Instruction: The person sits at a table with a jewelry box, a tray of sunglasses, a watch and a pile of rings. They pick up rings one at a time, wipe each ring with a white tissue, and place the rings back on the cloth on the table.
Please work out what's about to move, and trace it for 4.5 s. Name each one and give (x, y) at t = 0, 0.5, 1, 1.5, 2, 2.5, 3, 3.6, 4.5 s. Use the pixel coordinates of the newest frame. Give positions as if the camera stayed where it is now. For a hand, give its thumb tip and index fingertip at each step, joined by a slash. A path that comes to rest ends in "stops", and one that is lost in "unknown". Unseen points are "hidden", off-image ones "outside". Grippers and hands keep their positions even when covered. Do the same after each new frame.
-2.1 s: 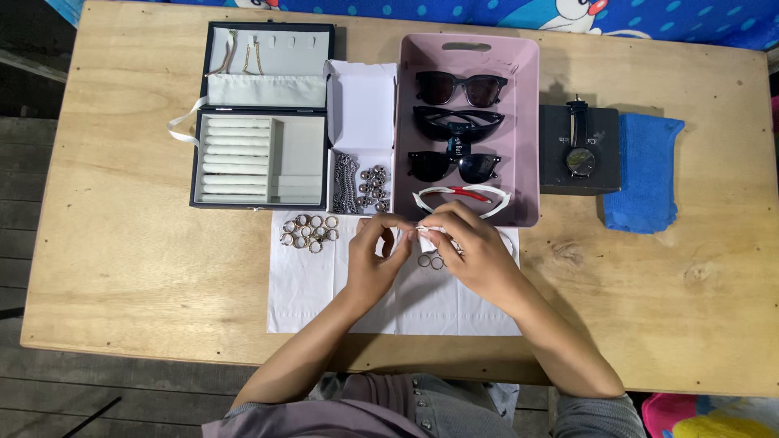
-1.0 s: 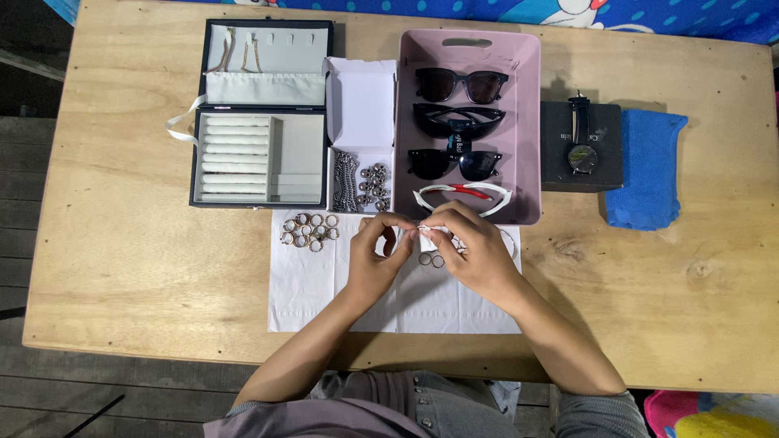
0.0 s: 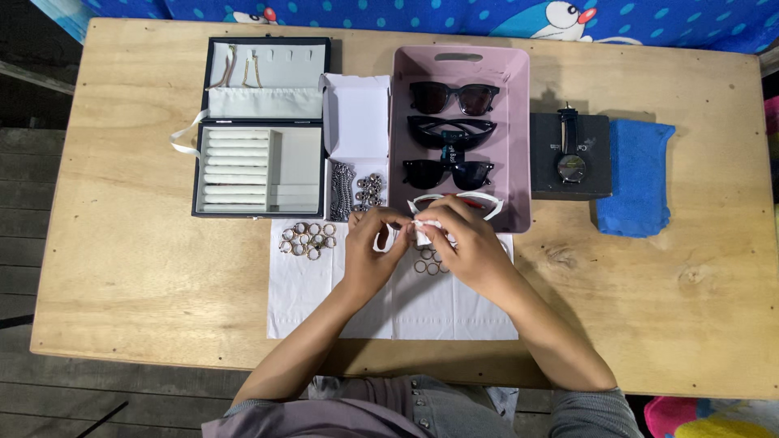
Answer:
small white tissue: (425, 232) (435, 163) (521, 41) outside (413, 59) (401, 102) (386, 129) (373, 172) (254, 279)
thin metal ring: (413, 221) (421, 166) (463, 96) (419, 62) (395, 104) (392, 130) (383, 148) (370, 176) (255, 235)
left hand: (410, 224)/(404, 218) (417, 165)/(410, 156) (471, 67)/(457, 55) (408, 16)/(395, 8) (376, 68)/(365, 58) (364, 118)/(357, 102) (359, 137)/(349, 125) (344, 166)/(342, 160) (215, 233)/(201, 221)
right hand: (419, 224)/(419, 212) (433, 155)/(431, 145) (505, 23)/(505, 8) outside (396, 42)/(405, 25) (387, 87)/(398, 75) (381, 112)/(384, 98) (356, 164)/(361, 133) (239, 275)/(240, 227)

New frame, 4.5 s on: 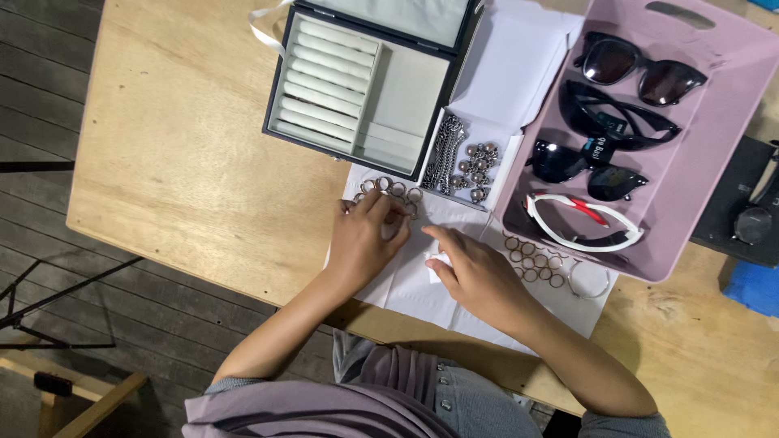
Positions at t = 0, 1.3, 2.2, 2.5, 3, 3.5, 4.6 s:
small white tissue: (437, 266) (487, 270) (551, 274) (554, 272) (562, 290) (546, 274) (531, 290)
left hand: (408, 224)/(401, 215) (444, 240)/(445, 227) (515, 280)/(513, 258) (519, 280)/(517, 262) (516, 288)/(514, 275) (517, 262)/(510, 255) (506, 273)/(501, 268)
right hand: (429, 262)/(430, 229) (480, 275)/(483, 257) (549, 279)/(557, 262) (550, 279)/(557, 261) (557, 295)/(565, 271) (539, 280)/(556, 254) (526, 290)/(531, 269)

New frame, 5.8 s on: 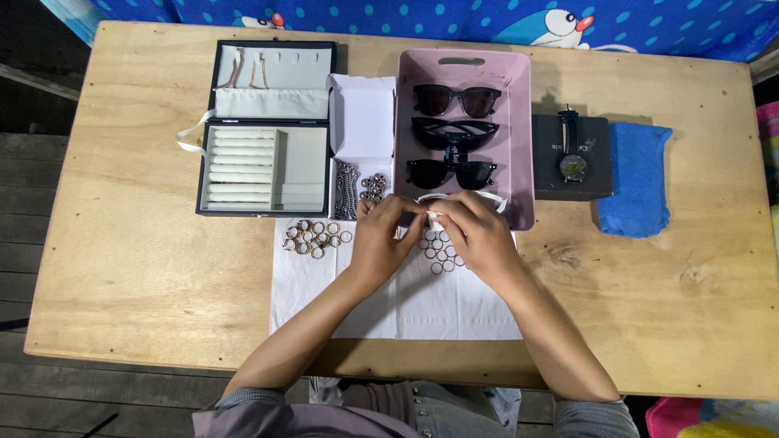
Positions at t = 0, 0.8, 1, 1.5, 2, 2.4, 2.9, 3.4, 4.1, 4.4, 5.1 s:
small white tissue: (436, 221) (428, 227) (429, 235) (433, 237) (423, 231) stops
thin metal ring: (427, 212) (420, 219) (423, 226) (423, 227) (416, 222) (413, 220) (412, 222) stops
left hand: (424, 219)/(420, 213) (416, 227)/(412, 222) (419, 235)/(415, 227) (417, 234)/(413, 225) (413, 231)/(407, 225) (411, 227)/(406, 220) (411, 227)/(406, 223) stops
right hand: (438, 216)/(437, 207) (430, 225)/(429, 212) (432, 227)/(430, 218) (434, 227)/(431, 222) (426, 222)/(424, 216) (420, 225)/(421, 216) stops

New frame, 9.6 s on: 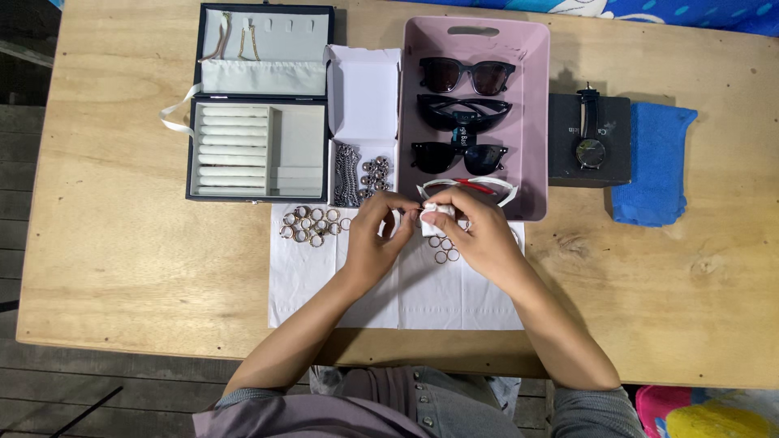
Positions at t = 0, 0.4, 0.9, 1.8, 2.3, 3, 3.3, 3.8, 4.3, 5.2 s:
small white tissue: (433, 219) (435, 224) (434, 226) (435, 223) (435, 227) (434, 224) (434, 228) (432, 228) (373, 273) (365, 267)
thin metal ring: (421, 209) (423, 214) (422, 215) (423, 216) (423, 218) (421, 214) (421, 217) (407, 212) (330, 240) (342, 239)
left hand: (414, 216)/(413, 208) (420, 221)/(417, 211) (417, 223)/(415, 212) (420, 222)/(417, 214) (420, 226)/(414, 216) (419, 222)/(413, 213) (417, 226)/(415, 217) (397, 216)/(396, 209) (325, 244)/(319, 238) (337, 247)/(328, 238)
right hand: (425, 218)/(428, 207) (428, 216)/(429, 213) (428, 220)/(428, 213) (428, 217)/(432, 210) (427, 218)/(434, 212) (427, 219)/(432, 214) (426, 223)/(430, 213) (421, 226)/(425, 204) (361, 272)/(356, 248) (356, 267)/(350, 234)

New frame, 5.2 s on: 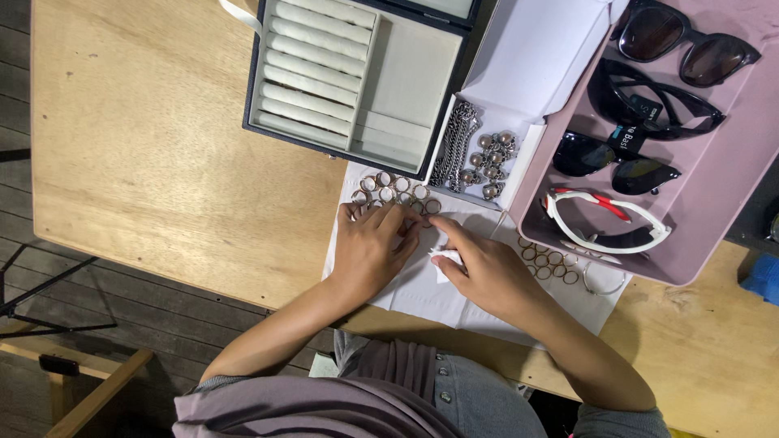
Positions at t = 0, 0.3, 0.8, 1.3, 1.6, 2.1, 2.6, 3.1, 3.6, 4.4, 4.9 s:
small white tissue: (446, 263) (454, 266) (542, 288) (543, 292) (540, 292) (540, 293) (548, 300) (600, 300) (581, 290) (578, 289) (577, 285)
thin metal ring: hidden hidden hidden hidden hidden (515, 255) (535, 282) (581, 288) (580, 276) stops
left hand: (418, 232)/(412, 221) (423, 236)/(421, 225) (490, 260)/(502, 245) (509, 256)/(509, 243) (509, 260)/(502, 247) (507, 262)/(507, 249) (523, 284)/(519, 278) (565, 284)/(563, 281) (565, 283)/(569, 278) (559, 276)/(563, 271) (559, 277)/(565, 272)
right hand: (435, 260)/(435, 215) (445, 266)/(448, 243) (539, 286)/(544, 272) (543, 295)/(544, 280) (539, 295)/(542, 281) (539, 296)/(544, 280) (556, 303)/(560, 291) (589, 302)/(608, 285) (590, 282)/(593, 280) (578, 281)/(590, 274) (576, 278)/(585, 268)

